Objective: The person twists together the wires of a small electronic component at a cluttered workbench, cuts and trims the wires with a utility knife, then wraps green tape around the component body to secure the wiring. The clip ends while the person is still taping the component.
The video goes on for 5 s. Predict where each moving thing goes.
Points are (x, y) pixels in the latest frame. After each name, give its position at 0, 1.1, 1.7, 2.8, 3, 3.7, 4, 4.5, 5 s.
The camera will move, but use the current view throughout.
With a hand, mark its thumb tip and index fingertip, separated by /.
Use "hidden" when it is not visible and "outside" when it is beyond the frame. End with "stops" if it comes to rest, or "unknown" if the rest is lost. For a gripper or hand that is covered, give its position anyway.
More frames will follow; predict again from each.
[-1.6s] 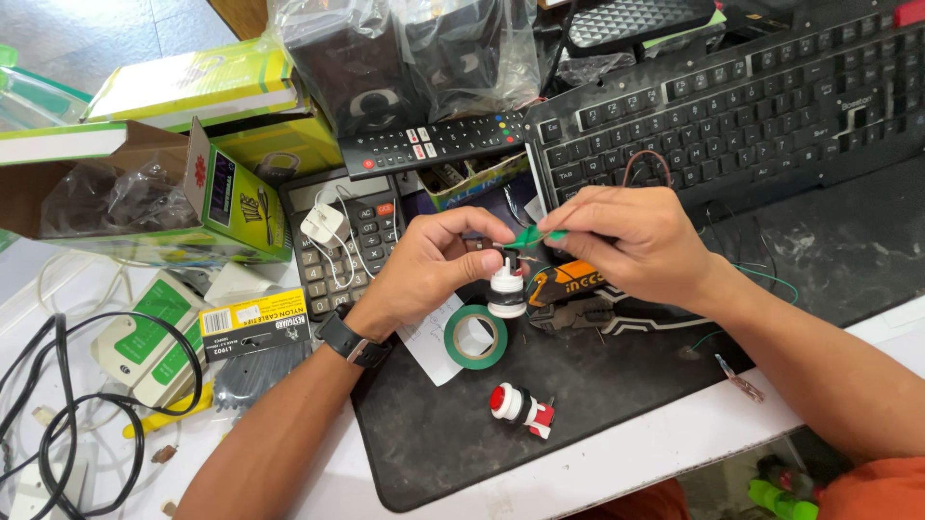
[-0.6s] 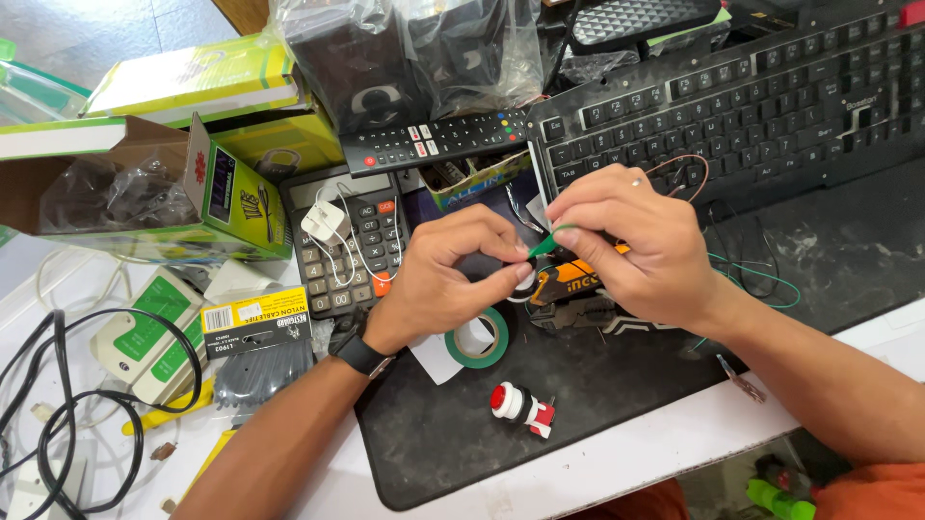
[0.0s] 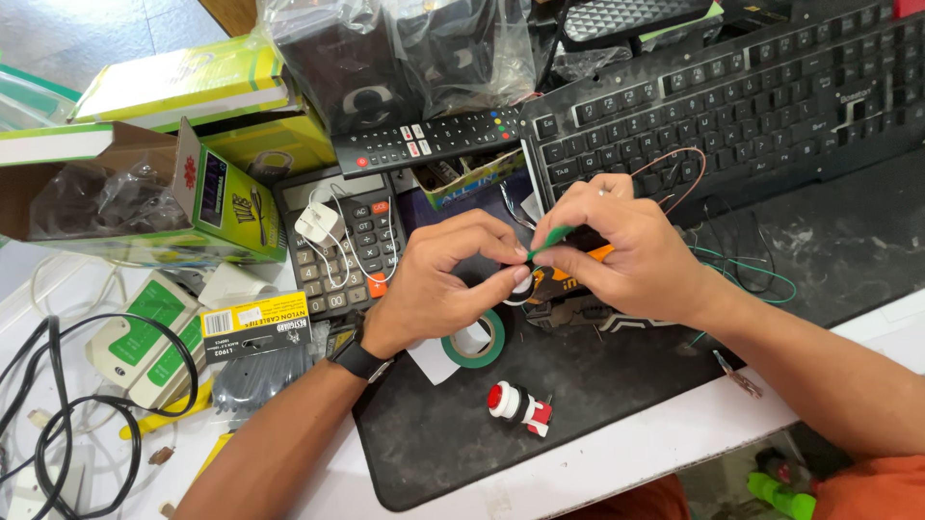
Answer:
white push button with wires: (516, 280) (503, 261) (497, 285) (496, 276) (493, 270) (493, 268) (492, 267) (505, 267) (505, 264)
green tape strip: (551, 240) (528, 218) (520, 235) (539, 276) (535, 267) (543, 251) (530, 234) (530, 236) (537, 273)
left hand: (520, 275)/(516, 260) (511, 257)/(510, 238) (505, 258)/(511, 251) (520, 276)/(520, 259) (516, 267)/(513, 250) (529, 274)/(494, 288) (518, 263)/(486, 260) (518, 261)/(494, 252) (527, 272)/(522, 269)
right hand: (542, 261)/(547, 244) (540, 254)/(531, 238) (556, 262)/(532, 242) (544, 262)/(546, 261) (553, 265)/(542, 226) (546, 251)/(547, 245) (541, 258)/(547, 230) (563, 264)/(538, 240) (546, 259)/(550, 254)

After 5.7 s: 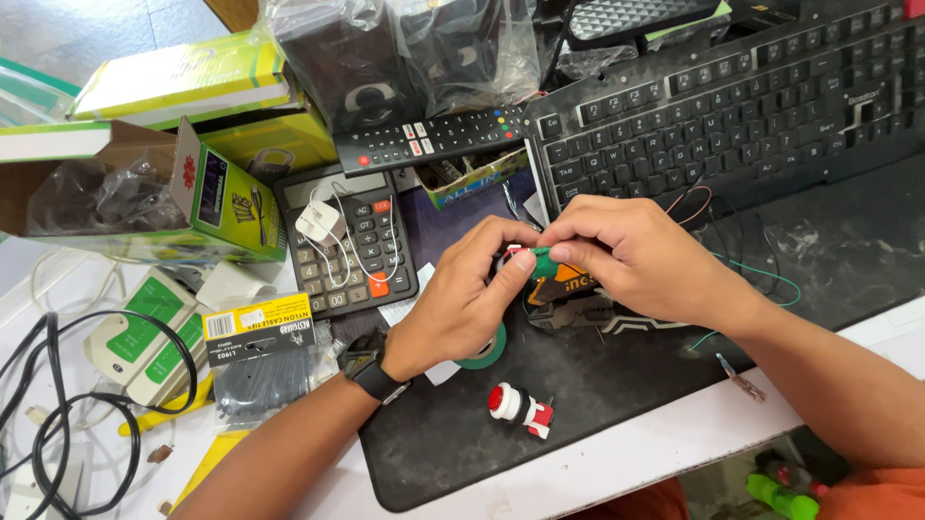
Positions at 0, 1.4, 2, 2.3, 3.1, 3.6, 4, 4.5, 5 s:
white push button with wires: (509, 257) (504, 270) (505, 275) (502, 270) (493, 256) (504, 279) (509, 286) (503, 282) (516, 289)
green tape strip: (542, 263) (543, 244) (539, 269) (538, 267) (529, 259) (531, 266) (539, 271) (535, 268) (539, 277)
left hand: (528, 257)/(532, 244) (533, 267)/(525, 252) (534, 275)/(518, 259) (530, 266)/(521, 255) (519, 247)/(518, 250) (523, 257)/(521, 266) (539, 286)/(527, 269) (535, 281)/(521, 264) (543, 299)/(528, 278)
right hand: (556, 254)/(548, 245) (547, 252)/(555, 233) (550, 269)/(548, 259) (546, 274)/(550, 258) (548, 283)/(548, 263) (567, 276)/(544, 255) (552, 269)/(550, 261) (548, 271)/(549, 266) (551, 276)/(555, 275)

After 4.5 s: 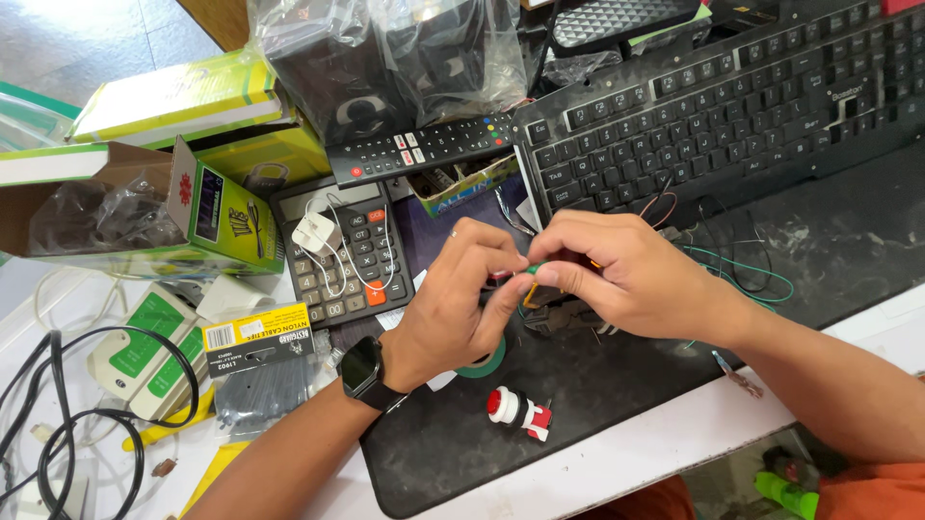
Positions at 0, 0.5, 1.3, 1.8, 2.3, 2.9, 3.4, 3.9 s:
white push button with wires: (500, 285) (514, 292) (496, 263) (505, 263) (510, 260) (520, 265) (483, 243) (476, 231)
green tape strip: (532, 270) (537, 279) (531, 260) (528, 253) (529, 261) (516, 245) (505, 232) (491, 223)
left hand: (532, 283)/(518, 266) (541, 301)/(525, 280) (520, 268)/(509, 240) (517, 254)/(508, 237) (521, 265)/(515, 244) (527, 277)/(521, 257) (481, 230)/(478, 220) (466, 217)/(469, 210)
right hand: (545, 272)/(546, 267) (549, 278)/(553, 277) (542, 277)/(556, 269) (543, 265)/(567, 261) (540, 266)/(560, 265) (537, 274)/(561, 277) (544, 280)/(555, 260) (561, 251)/(570, 238)

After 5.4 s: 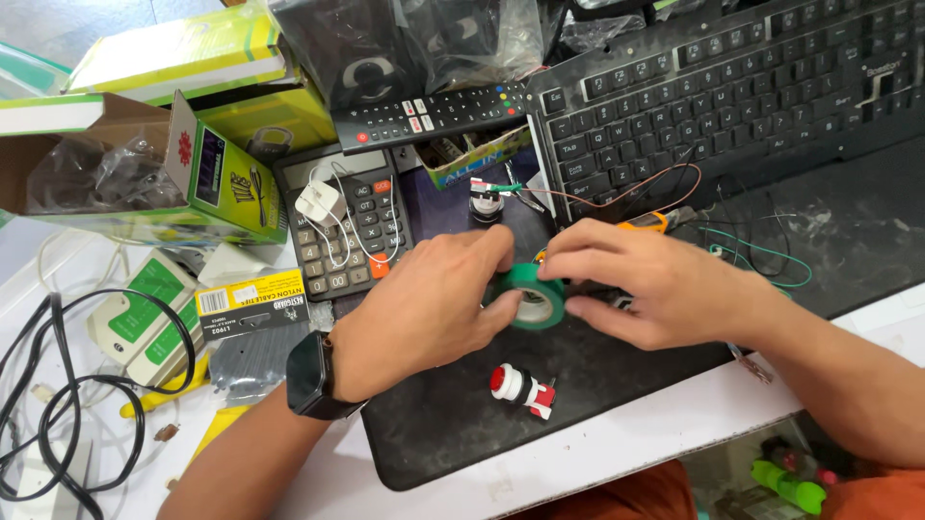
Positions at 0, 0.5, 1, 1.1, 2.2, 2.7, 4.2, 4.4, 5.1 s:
green tape roll: (529, 298) (533, 315) (482, 331) (470, 310) (480, 333) (463, 337) (490, 313) (496, 313) (498, 315)
orange and black utility knife: (614, 237) (614, 237) (614, 237) (614, 237) (614, 237) (569, 272) (697, 212) (662, 243) (648, 295)
left hand: (511, 300)/(492, 271) (533, 321)/(521, 280) (516, 334)/(498, 262) (512, 330)/(480, 259) (492, 332)/(554, 306) (467, 336)/(547, 282) (504, 277)/(539, 201) (513, 276)/(542, 197) (517, 273)/(540, 194)
right hand: (575, 308)/(549, 272) (586, 301)/(562, 292) (604, 264)/(590, 266) (612, 249)/(602, 251) (624, 227)/(605, 207) (580, 292)/(556, 266) (728, 215)/(773, 148) (680, 254)/(721, 184) (648, 312)/(690, 269)

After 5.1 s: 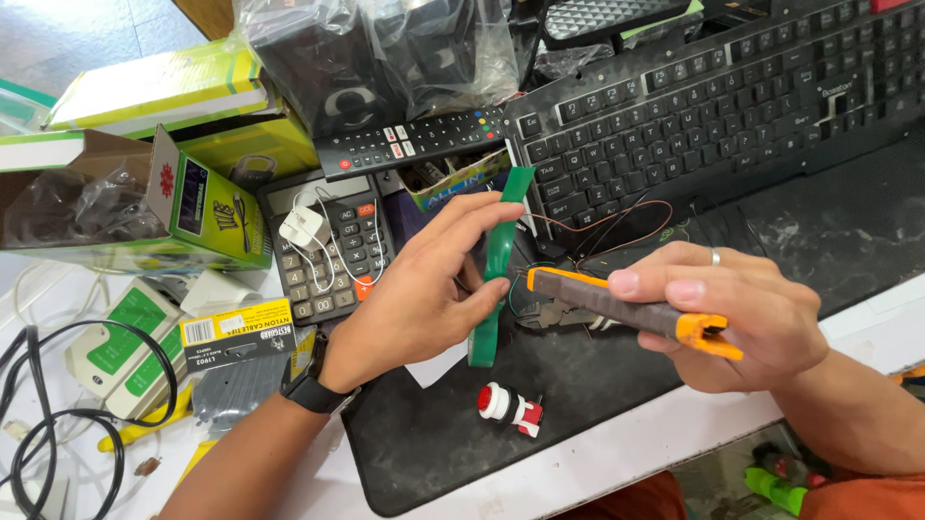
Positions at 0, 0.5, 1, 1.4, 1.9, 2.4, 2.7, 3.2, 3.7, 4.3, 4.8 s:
white push button with wires: (471, 219) (471, 219) (471, 219) (471, 219) (471, 219) (471, 219) (471, 219) (471, 219) (471, 219) (489, 238) (508, 272)
green tape roll: (484, 332) (488, 340) (486, 340) (448, 311) (464, 289) (508, 310) (509, 344) (470, 362) stops
orange and black utility knife: (629, 309) (617, 320) (617, 333) (646, 344) (530, 368) (589, 321) stops
green tape strip: (487, 210) (487, 210) (487, 210) (487, 210) (487, 210) (487, 210) (487, 210) (487, 210) (487, 210) (502, 229) (531, 261)
green tape strip: hidden hidden (518, 217) (460, 184) (471, 177) (487, 181) (458, 174) (523, 236) (565, 256) (613, 194) (628, 180)
left hand: (502, 290)/(522, 212) (508, 303)/(532, 222) (507, 300)/(528, 212) (451, 296)/(475, 169) (456, 300)/(484, 173) (500, 295)/(479, 173) (464, 247)/(426, 155) (484, 279)/(477, 177) (496, 268)/(480, 174) (497, 257)/(500, 203) (522, 288)/(526, 254)
right hand: (632, 325)/(668, 282) (624, 325)/(658, 296) (634, 353)/(666, 321) (642, 328)/(635, 303) (552, 374)/(504, 349) (508, 370)/(513, 274) (526, 382)/(491, 309) (547, 315)/(545, 263) (596, 252)/(592, 240) (641, 220)/(640, 174) (645, 183)/(653, 153)

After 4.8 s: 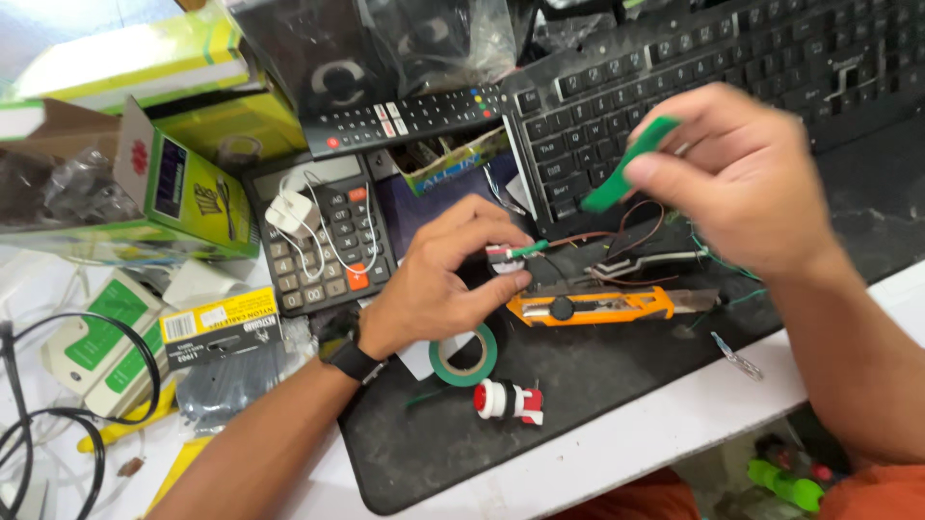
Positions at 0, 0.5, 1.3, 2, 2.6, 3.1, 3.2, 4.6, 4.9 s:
white push button with wires: (506, 260) (502, 253) (509, 258) (507, 258) (496, 267) (467, 241) (463, 245) (495, 277) (505, 276)
orange and black utility knife: (600, 306) (600, 306) (600, 306) (600, 306) (600, 306) (610, 304) (631, 303) (594, 343) (594, 343)
green tape strip: (529, 250) (529, 251) (524, 259) (523, 263) (512, 264) (489, 233) (489, 232) (528, 227) (534, 220)
green tape strip: (629, 165) (590, 196) (563, 223) (556, 225) (539, 227) (501, 227) (502, 228) (540, 262) (542, 245)
left hand: (520, 279)/(524, 243) (522, 272)/(527, 235) (529, 278)/(531, 233) (525, 276)/(528, 235) (516, 274)/(515, 246) (491, 244)/(483, 209) (492, 243)/(482, 216) (498, 238)/(526, 249) (507, 234)/(530, 245)
right hand: (647, 168)/(655, 137) (614, 188)/(594, 146) (583, 218)/(566, 172) (574, 225)/(562, 179) (558, 233)/(562, 175) (512, 375)/(508, 355) (510, 360)/(505, 334) (571, 257)/(555, 246) (561, 260)/(545, 264)

